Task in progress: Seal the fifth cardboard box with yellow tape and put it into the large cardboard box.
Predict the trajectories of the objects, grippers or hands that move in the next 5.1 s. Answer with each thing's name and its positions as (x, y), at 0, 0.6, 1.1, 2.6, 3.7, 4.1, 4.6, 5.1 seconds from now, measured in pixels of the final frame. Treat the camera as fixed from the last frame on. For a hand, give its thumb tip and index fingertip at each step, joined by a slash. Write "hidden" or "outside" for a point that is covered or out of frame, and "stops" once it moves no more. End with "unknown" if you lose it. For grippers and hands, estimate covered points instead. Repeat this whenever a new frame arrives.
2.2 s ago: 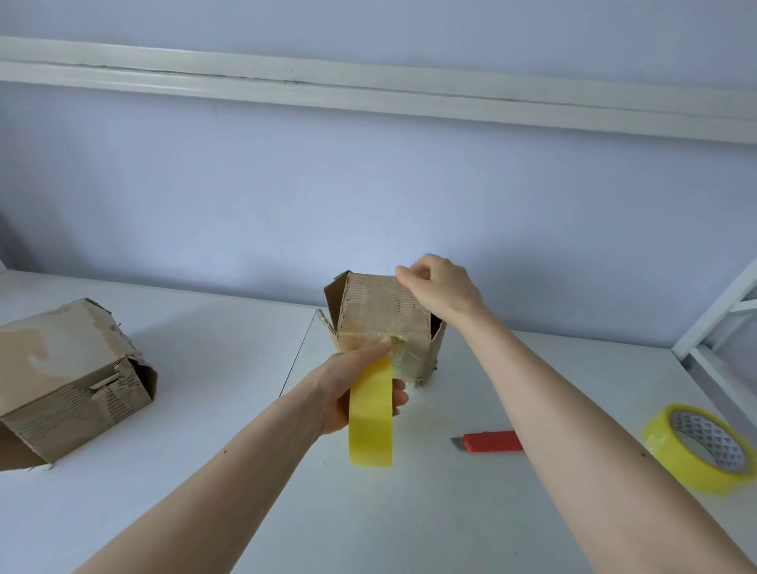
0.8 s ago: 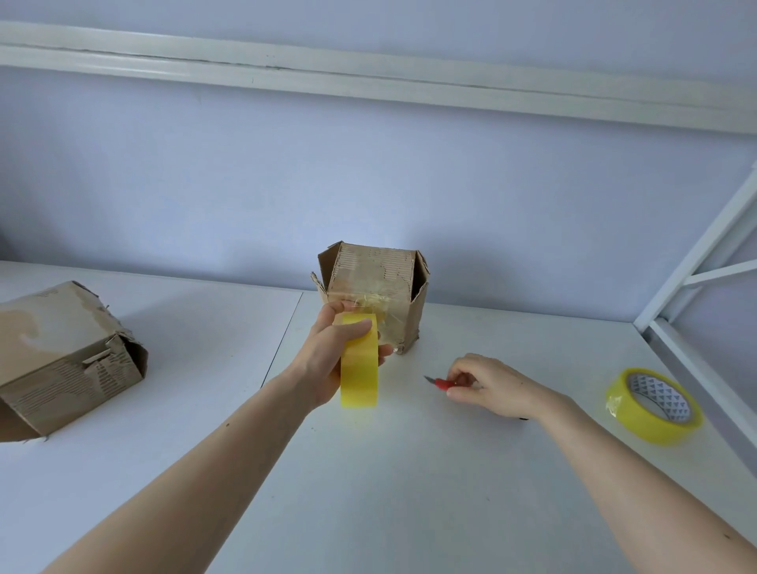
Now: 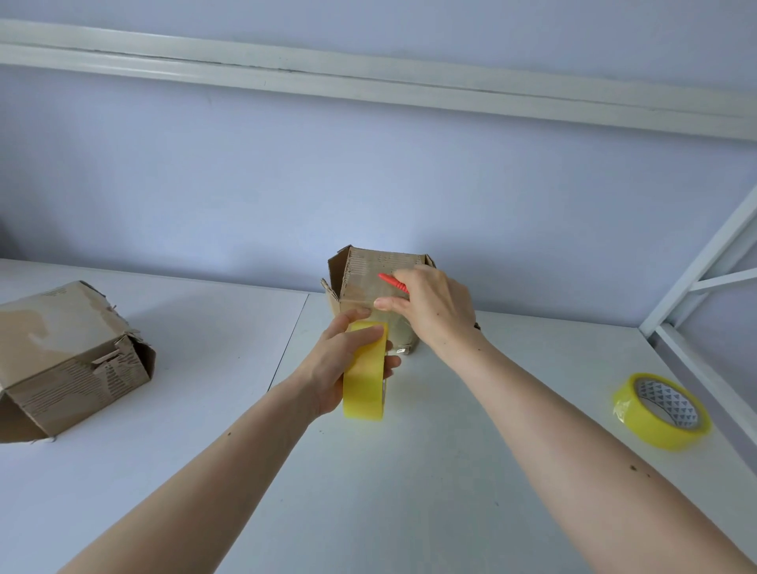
small brown cardboard box: (374, 290) (375, 288) (380, 356) stops
yellow tape roll: (365, 370) (359, 378) (362, 381) (359, 431) (373, 475) (401, 483) (446, 460) (536, 390)
red utility knife: (414, 292) (406, 279) (421, 312) (418, 333) (448, 405) (491, 451) (528, 441) (545, 398)
left hand: (384, 332)/(377, 317) (385, 332)/(376, 312) (390, 334)/(378, 309) (392, 400)/(389, 363) (409, 422)/(401, 398) (435, 416)/(427, 404) (471, 424)/(422, 375) (460, 399)/(447, 378)
right hand: (373, 298)/(402, 297) (374, 289)/(396, 276) (417, 310)/(423, 307) (406, 355)/(395, 305) (406, 374)/(417, 389) (415, 369)/(432, 385) (459, 379)/(472, 367) (501, 382)/(545, 310)

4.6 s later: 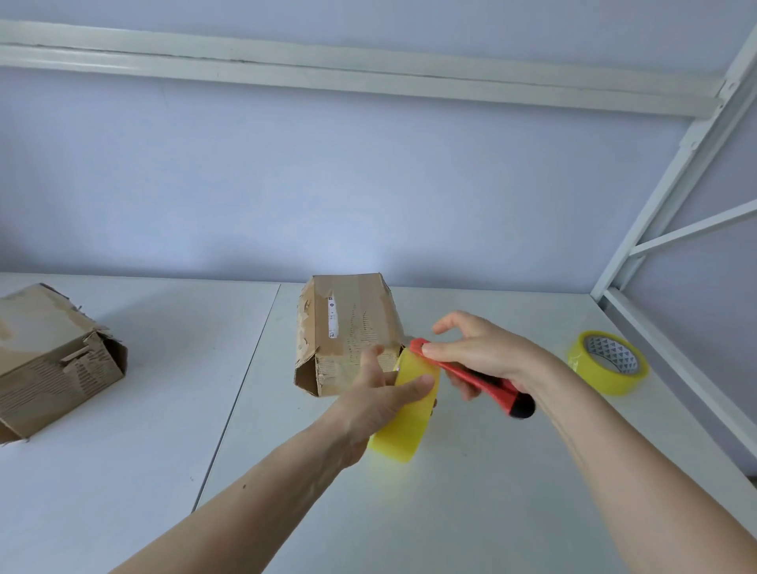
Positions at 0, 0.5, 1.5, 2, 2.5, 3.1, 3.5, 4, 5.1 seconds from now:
small brown cardboard box: (349, 331) (349, 331) (343, 336) (339, 332) (338, 322) (325, 309) (327, 281) (332, 323) (324, 314)
yellow tape roll: (407, 406) (487, 342) (455, 353) stops
red utility knife: (473, 378) (492, 345) (470, 371) (458, 386) stops
left hand: (433, 380)/(389, 344) (423, 359)/(412, 344) (318, 279)/(327, 290) (318, 277)/(328, 284) (317, 277)/(326, 283) (313, 259)/(325, 274) (278, 225)/(329, 242) (315, 270)/(335, 283) (309, 261)/(331, 280)
right hand: (422, 343)/(435, 333) (461, 344)/(498, 277) (340, 269)/(347, 291) (336, 288)/(344, 272) (347, 330)/(356, 315) (346, 255)/(357, 286) (330, 198)/(357, 229) (323, 263)/(347, 274) (308, 299)/(327, 288)

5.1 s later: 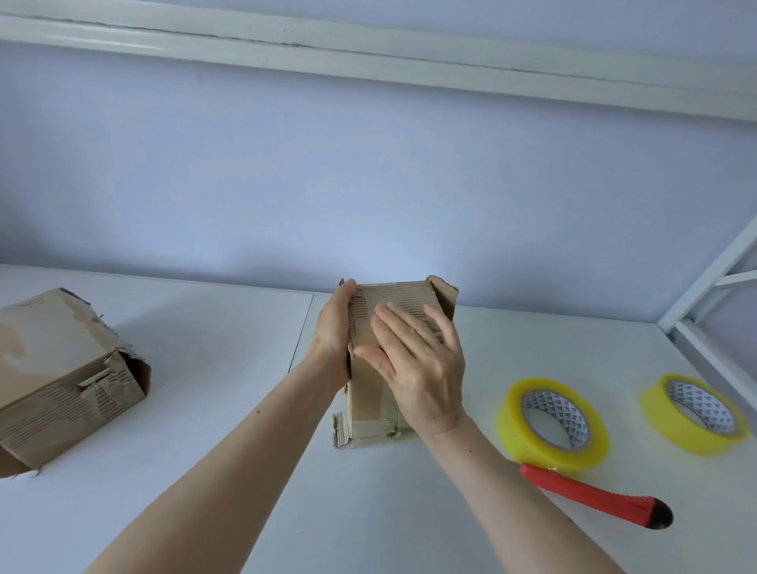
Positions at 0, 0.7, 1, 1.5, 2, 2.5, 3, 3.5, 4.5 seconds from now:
small brown cardboard box: (390, 361) (407, 368) (392, 404) (395, 405) (386, 403) (392, 392) (390, 385) (412, 360) (400, 360)
left hand: (359, 281)/(382, 304) (348, 265)/(359, 271) (348, 318)/(353, 328) (353, 319)/(356, 326) (354, 319)/(355, 326) (354, 319)/(355, 328) (350, 305)/(361, 316) (380, 295)/(389, 299) (374, 294)/(382, 301)
right hand: (363, 332)/(382, 316) (364, 257)/(412, 280) (363, 308)/(380, 338) (377, 327)/(387, 308) (364, 366)/(392, 323) (374, 421)/(386, 399) (388, 412)/(397, 391) (395, 280)/(413, 303) (381, 337)/(407, 308)

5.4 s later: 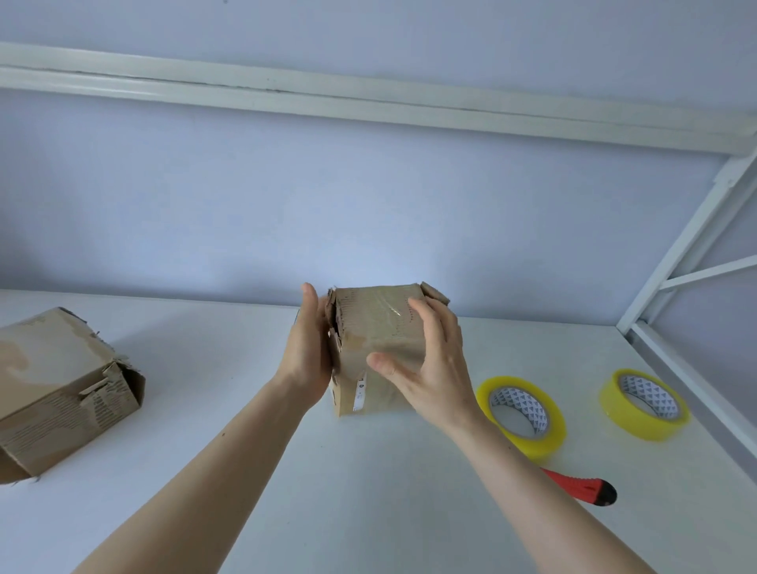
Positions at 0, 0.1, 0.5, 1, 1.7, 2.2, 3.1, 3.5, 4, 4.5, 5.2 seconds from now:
small brown cardboard box: (381, 346) (376, 324) (360, 382) (356, 378) (383, 354) (392, 363) (398, 363) (397, 347) stops
yellow tape roll: (522, 417) (522, 417) (522, 417) (522, 417) (522, 417) (522, 417) (530, 414) (511, 348) (490, 347) (498, 367) (459, 452)
red utility knife: (574, 486) (574, 486) (574, 486) (574, 486) (574, 486) (574, 486) (574, 486) (510, 378) (539, 345) (541, 304) (514, 265)
left hand: (310, 284)/(363, 300) (303, 281)/(351, 294) (312, 340)/(319, 349) (311, 351)/(329, 349) (387, 327)/(370, 313) (398, 330)/(377, 316) (397, 294)/(362, 280) (439, 278)/(471, 336) (439, 264)/(480, 316) (492, 353)/(498, 342) (468, 375)/(463, 364)
right hand: (371, 352)/(407, 299) (383, 343)/(410, 299) (434, 338)/(442, 379) (365, 336)/(396, 336) (412, 309)/(390, 337) (407, 319)/(396, 351) (483, 391)/(504, 376) (478, 282)/(493, 292) (469, 347)/(498, 291) (488, 292)/(503, 304) (457, 264)/(506, 280)

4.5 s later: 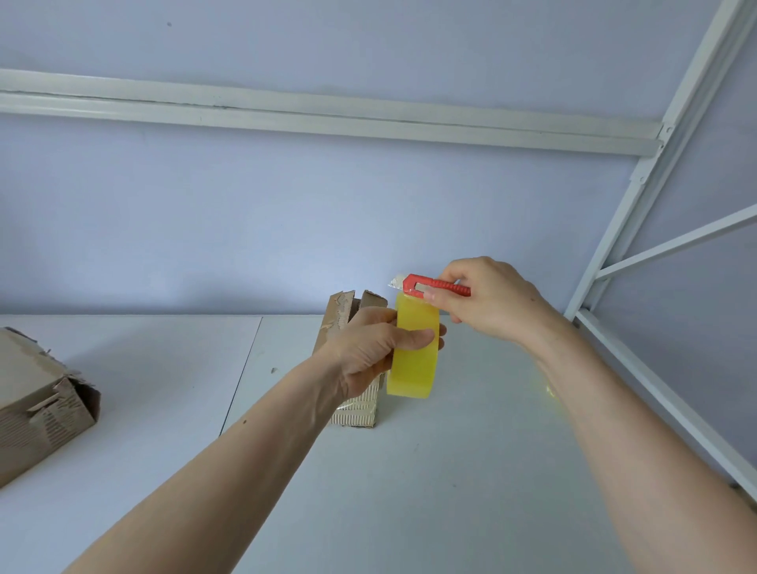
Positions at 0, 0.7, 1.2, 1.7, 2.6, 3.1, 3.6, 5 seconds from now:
yellow tape roll: (414, 346) (385, 418) (343, 451) (337, 432) stops
red utility knife: (447, 288) (416, 255) (375, 273) (352, 277) (354, 273) (355, 276) (376, 257) (409, 365)
left hand: (429, 341)/(436, 330) (408, 362)/(406, 353) (370, 370)/(349, 364) (355, 371)/(335, 357) (355, 372)/(338, 355) (353, 376)/(347, 343) stops
right hand: (423, 285)/(439, 296) (396, 262)/(439, 274) (366, 277)/(390, 292) (352, 287)/(371, 296) (359, 288)/(379, 288) (354, 295)/(378, 288) (350, 281)/(388, 268) (387, 306)/(388, 291)

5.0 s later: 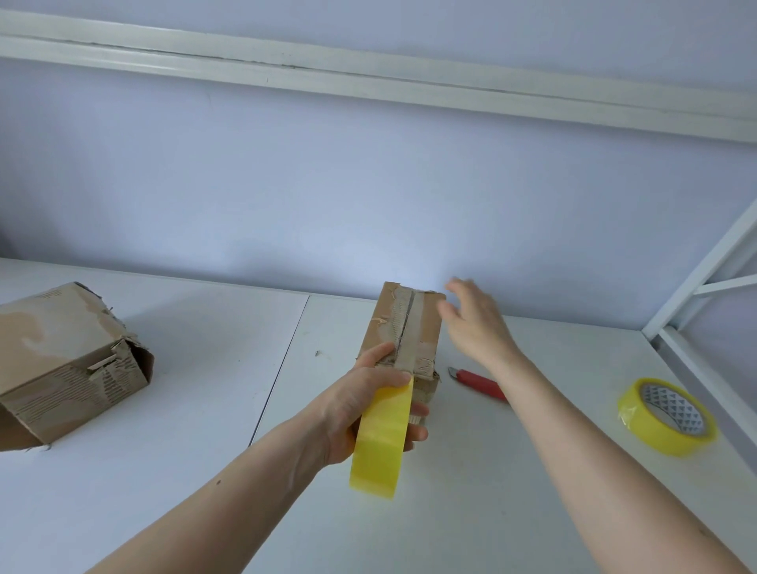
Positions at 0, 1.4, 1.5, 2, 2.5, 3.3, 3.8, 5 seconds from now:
small brown cardboard box: (401, 343) (396, 340) (394, 340) (409, 322) (422, 309) (430, 308) (427, 315) (425, 292)
yellow tape roll: (382, 433) (383, 446) (379, 444) (395, 433) (399, 404) (418, 371) (404, 390) (384, 410)
left hand: (411, 382)/(402, 344) (409, 430)/(377, 376) (408, 424)/(375, 387) (421, 377)/(421, 388) (430, 378)/(427, 360) (453, 339)/(453, 327) (439, 362)/(413, 324) (411, 382)/(402, 355)
right hand: (446, 303)/(448, 285) (420, 310)/(401, 325) (413, 304)/(398, 326) (438, 254)/(424, 287) (415, 261)/(436, 284) (404, 263)/(419, 258) (404, 259)/(414, 268) (427, 223)/(444, 247)

